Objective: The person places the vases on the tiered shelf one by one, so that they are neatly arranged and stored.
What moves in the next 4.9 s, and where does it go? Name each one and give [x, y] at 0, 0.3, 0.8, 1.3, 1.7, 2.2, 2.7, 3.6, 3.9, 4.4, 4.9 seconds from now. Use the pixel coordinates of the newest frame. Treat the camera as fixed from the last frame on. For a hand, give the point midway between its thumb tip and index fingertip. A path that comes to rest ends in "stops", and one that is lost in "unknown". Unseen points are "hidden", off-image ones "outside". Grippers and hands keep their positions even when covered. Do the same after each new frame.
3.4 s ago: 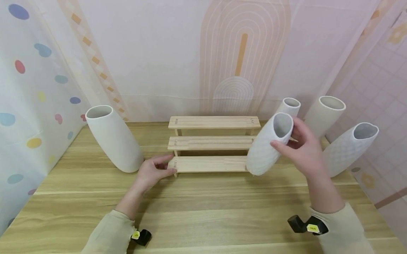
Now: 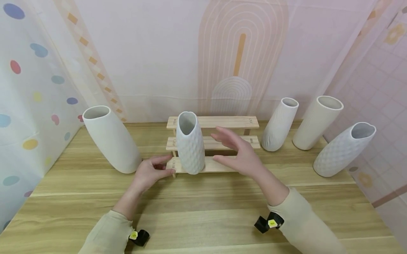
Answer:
white dimpled vase with heart-shaped rim: [343, 150] [343, 150] [343, 150] [343, 150] [343, 150] [343, 150] [343, 150] [344, 150] [342, 151] [321, 152] [290, 149]
right hand: [206, 142] [221, 147] [254, 152] [287, 153] [314, 151] [346, 151] [358, 146] [341, 134] [336, 137] [314, 139] [285, 135]

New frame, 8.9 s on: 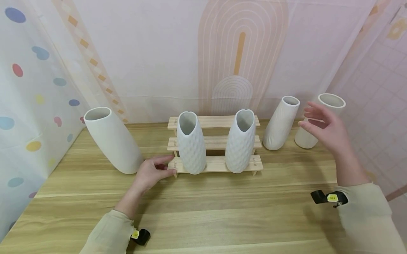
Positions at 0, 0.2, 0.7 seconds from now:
right hand: [292, 112] [291, 108] [281, 104]

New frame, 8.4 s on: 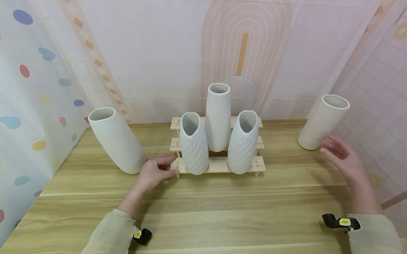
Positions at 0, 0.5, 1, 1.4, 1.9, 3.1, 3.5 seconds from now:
cream ribbed cylindrical vase: [323, 123] [323, 123] [323, 123] [323, 123] [323, 123] [315, 122] [308, 111]
right hand: [312, 142] [327, 129] [321, 114] [314, 112] [315, 113] [307, 112] [302, 101]

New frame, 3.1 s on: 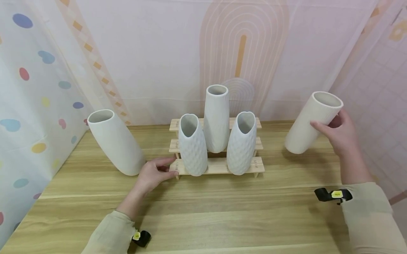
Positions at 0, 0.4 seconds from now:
cream ribbed cylindrical vase: [313, 123] [305, 111]
right hand: [305, 113] [300, 102]

